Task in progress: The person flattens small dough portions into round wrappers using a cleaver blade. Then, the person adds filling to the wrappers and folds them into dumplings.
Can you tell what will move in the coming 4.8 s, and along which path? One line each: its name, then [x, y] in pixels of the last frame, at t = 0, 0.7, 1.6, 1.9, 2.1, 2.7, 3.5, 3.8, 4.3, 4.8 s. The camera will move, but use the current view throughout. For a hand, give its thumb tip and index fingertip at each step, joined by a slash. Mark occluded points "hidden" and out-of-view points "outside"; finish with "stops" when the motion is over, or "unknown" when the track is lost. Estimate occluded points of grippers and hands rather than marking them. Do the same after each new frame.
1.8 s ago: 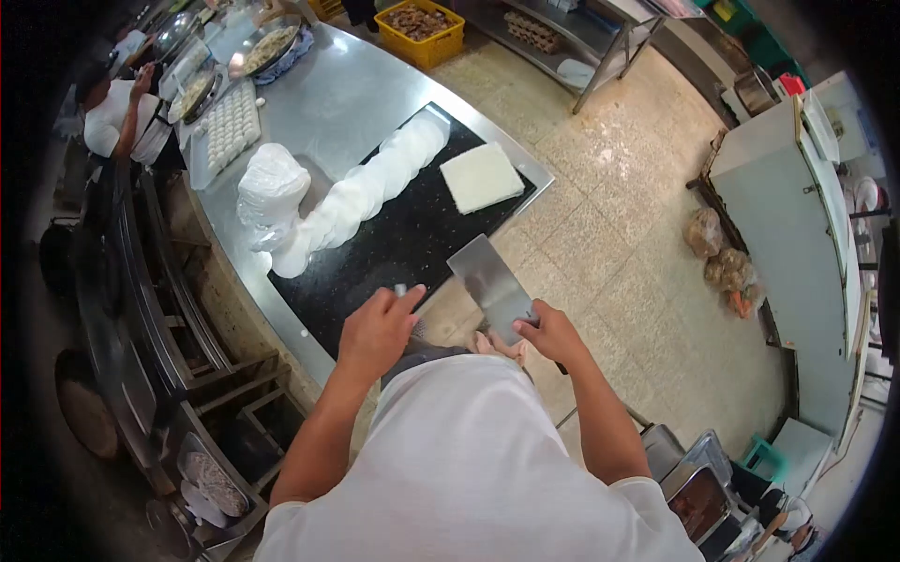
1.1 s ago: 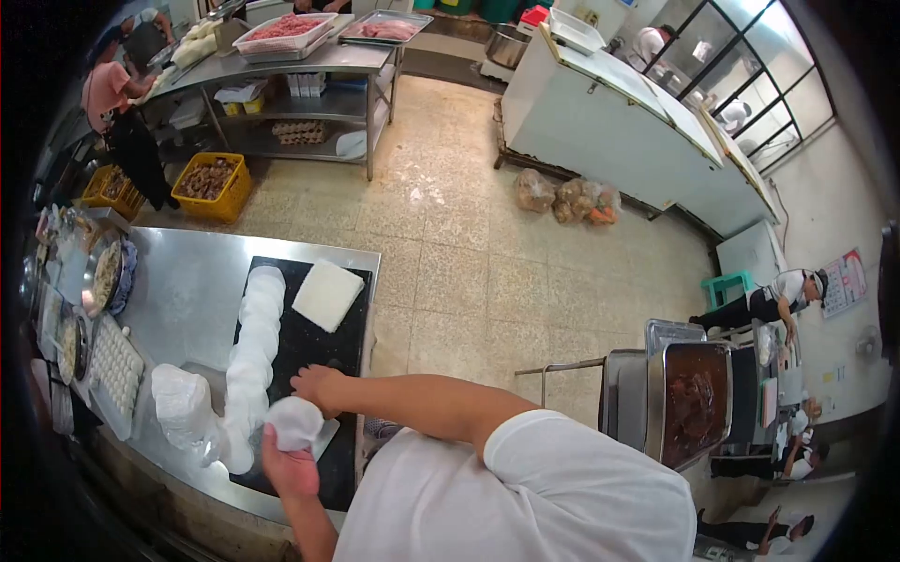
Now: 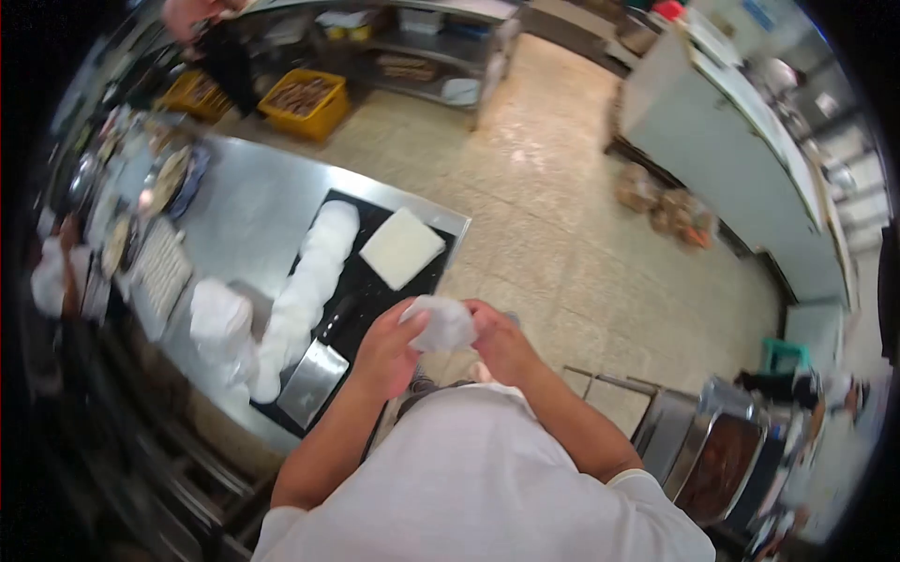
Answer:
single round dumpling wrapper: [440, 323] [482, 234] [431, 99] [410, 74] [390, 75] [264, 112] [199, 154] [201, 169] [204, 180] [211, 167]
left hand: [422, 312]/[439, 301] [473, 225]/[470, 220] [437, 97]/[408, 85] [411, 79]/[393, 84] [390, 77]/[372, 79] [264, 111]/[248, 113] [205, 149]/[197, 167] [205, 196]/[206, 192] [194, 190]/[195, 188] [216, 164]/[198, 170]
right hand: [465, 316]/[452, 307] [483, 199]/[483, 205] [433, 101]/[429, 101] [400, 65]/[403, 65] [382, 67]/[380, 72] [259, 111]/[256, 110] [191, 144]/[185, 151] [174, 151]/[171, 162] [180, 177]/[165, 184] [167, 156]/[168, 156]

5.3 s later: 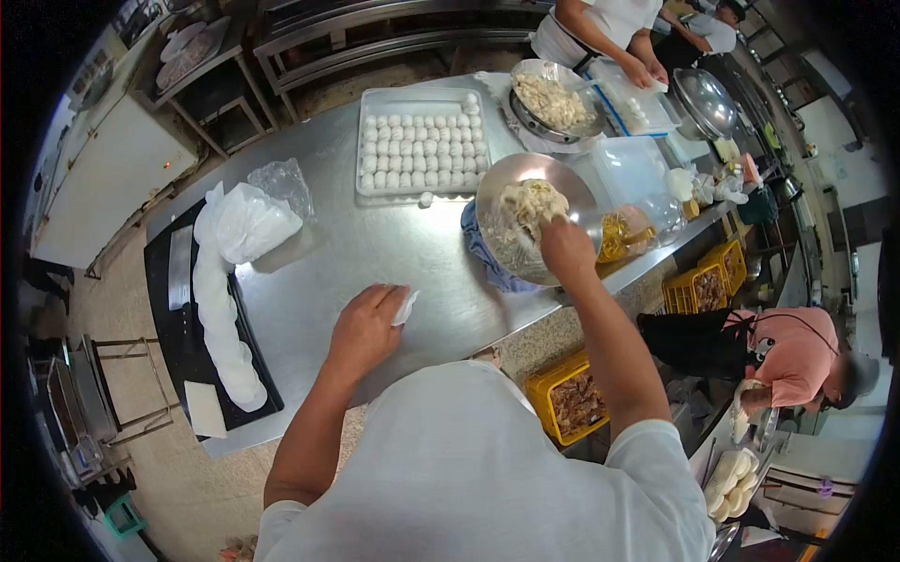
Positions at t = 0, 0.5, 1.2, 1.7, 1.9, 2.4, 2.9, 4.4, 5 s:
single round dumpling wrapper: [405, 306] [428, 304] [444, 271] [478, 276] [475, 279] [473, 280] [479, 277] [468, 285] [462, 285]
metal filling spatula: [543, 222] [551, 247] [544, 270] [541, 282] [541, 281] [545, 280] [521, 299] [515, 305] [517, 308]
left hand: [397, 315]/[405, 288] [438, 304]/[436, 290] [459, 261]/[468, 267] [469, 244]/[483, 254] [464, 246]/[478, 256] [462, 248]/[477, 257] [463, 240]/[486, 252] [451, 248]/[473, 259] [435, 243]/[470, 257]
right hand: [543, 226]/[549, 232] [563, 262]/[561, 264] [579, 293]/[573, 286] [567, 303]/[561, 292] [572, 292]/[567, 283] [575, 297]/[568, 288] [552, 321]/[546, 309] [543, 323]/[541, 312] [549, 331]/[546, 318]

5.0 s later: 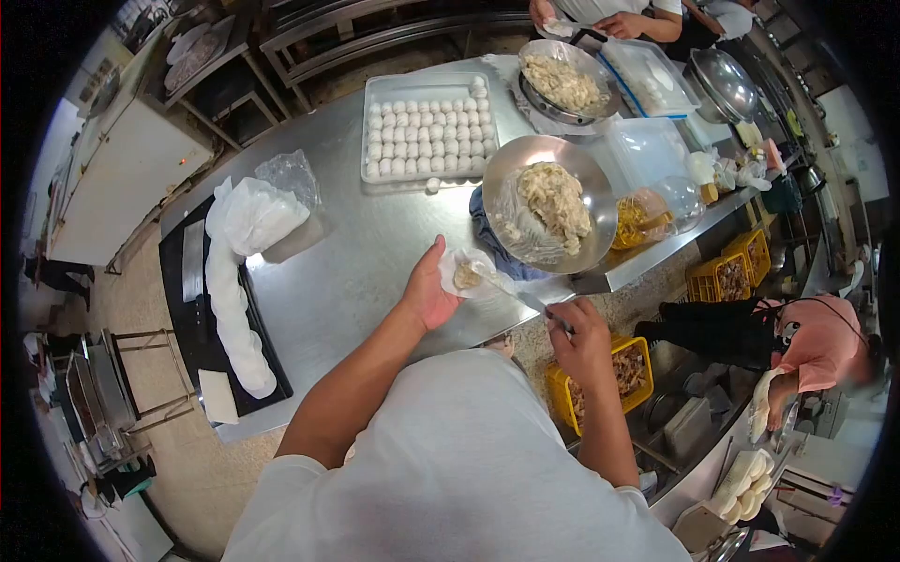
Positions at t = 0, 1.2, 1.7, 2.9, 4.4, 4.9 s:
single round dumpling wrapper: [465, 273] [411, 298] [400, 354] [380, 371] [410, 354] [410, 357]
metal filling spatula: [523, 296] [536, 245] stops
left hand: [437, 230]/[475, 243] [346, 305]/[414, 262] [439, 388]/[408, 320] [400, 381]/[385, 356] [412, 370]/[402, 341] [415, 370]/[406, 339]
right hand: [555, 321]/[552, 307] [445, 309]/[452, 294] [438, 371]/[446, 332] [422, 360]/[415, 353] [431, 359]/[425, 347] [424, 358]/[418, 346]

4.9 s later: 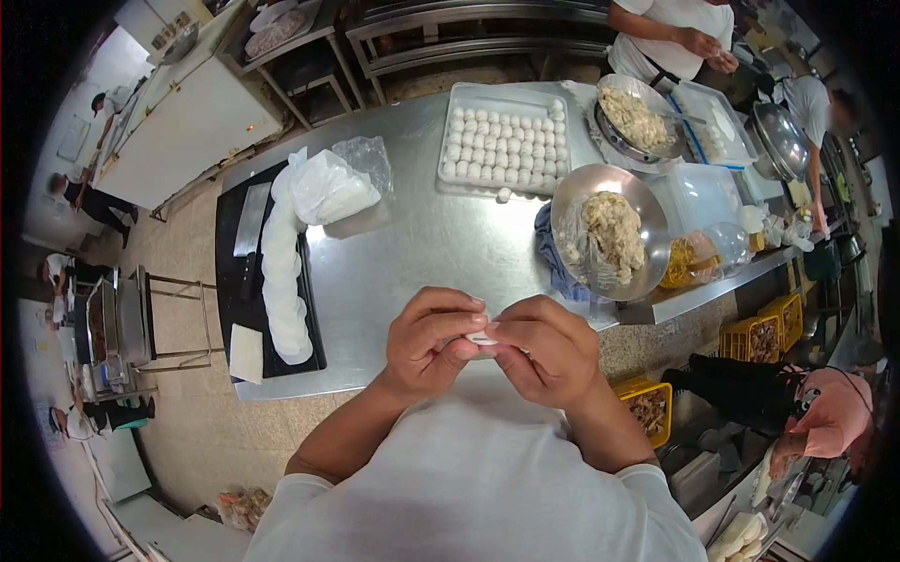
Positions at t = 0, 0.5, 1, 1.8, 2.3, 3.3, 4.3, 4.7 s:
single round dumpling wrapper: [481, 336] [484, 301] [486, 290] [535, 276] [530, 299] [484, 159] [486, 167] [486, 167]
small white dough ball: [503, 195] [503, 195] [503, 195] [503, 195] [503, 195] hidden [248, 316] [249, 319]
left hand: [483, 349]/[480, 319] [468, 309]/[474, 269] [468, 290]/[482, 254] [470, 186]/[474, 178] [434, 236]/[438, 234] [457, 315]/[459, 308] [246, 311]/[241, 306] [270, 269]/[264, 259]
right hand: [492, 341]/[495, 325] [489, 325]/[497, 302] [486, 311]/[488, 267] [530, 290]/[538, 265] [524, 308]/[529, 283] [490, 161]/[482, 148] [494, 266]/[494, 259] [434, 298]/[434, 291]

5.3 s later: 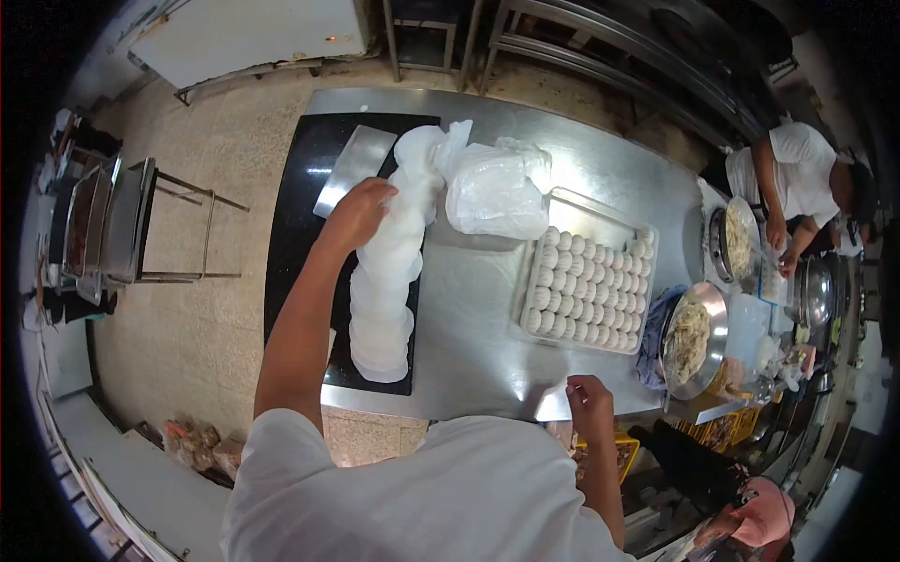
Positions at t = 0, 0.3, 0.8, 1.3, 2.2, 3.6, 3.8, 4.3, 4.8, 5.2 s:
bunch of round white wrappers: [416, 169] [416, 169] [416, 169] [400, 180] [412, 177] [579, 313] stops
left hand: [383, 206]/[393, 188] [379, 213]/[386, 194] [364, 275]/[357, 253] [371, 297]/[358, 277] [371, 296]/[361, 281] [371, 287]/[347, 265] [361, 274]/[346, 262] [368, 278]/[360, 278] [382, 282]/[380, 280] [376, 251]/[376, 246]
right hand: [568, 384]/[570, 377] [555, 381]/[557, 374] [455, 312]/[457, 299] [379, 245]/[390, 229] [403, 179]/[387, 177] [610, 370]/[609, 363] [589, 364]/[587, 359] [521, 351]/[524, 341] [422, 299]/[425, 284] [423, 265]/[432, 240]

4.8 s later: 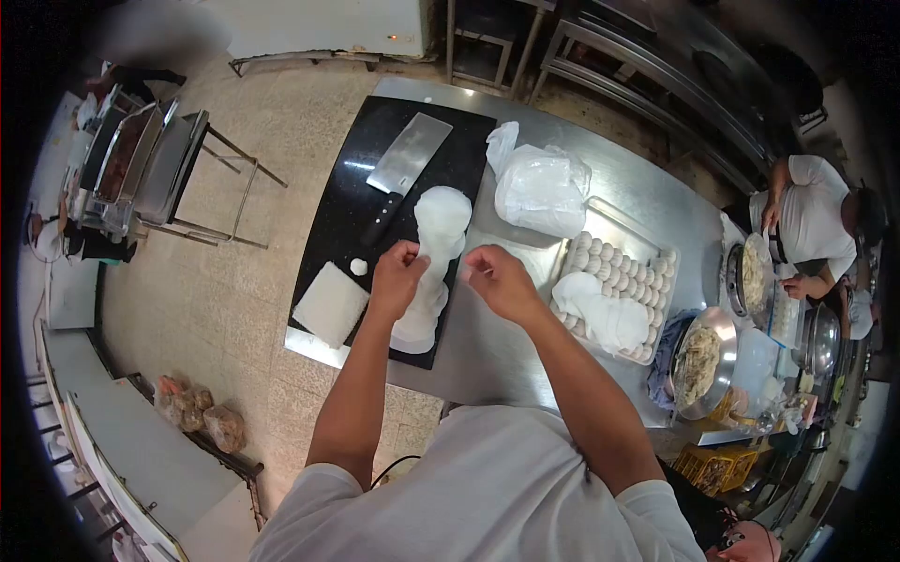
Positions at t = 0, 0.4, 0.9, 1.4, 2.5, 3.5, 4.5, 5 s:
bunch of round white wrappers: [440, 232] [443, 236] [504, 304] [518, 332] [624, 327] stops
bunch of round white wrappers: [418, 319] [418, 319] [418, 319] [418, 319] [423, 305] [396, 301] [661, 409] [668, 406]
left hand: [425, 253]/[423, 252] [428, 219]/[428, 216] [500, 290]/[503, 285] [526, 317]/[526, 305] [430, 324]/[396, 296] [369, 301]/[360, 292] [631, 392]/[640, 374] [660, 388]/[667, 371]
right hand: [464, 270]/[468, 258] [472, 237]/[482, 218] [533, 282]/[537, 285] [667, 355]/[675, 354] [621, 401]/[624, 392] [628, 406]/[630, 397] [639, 415]/[654, 407] [670, 395]/[680, 389]

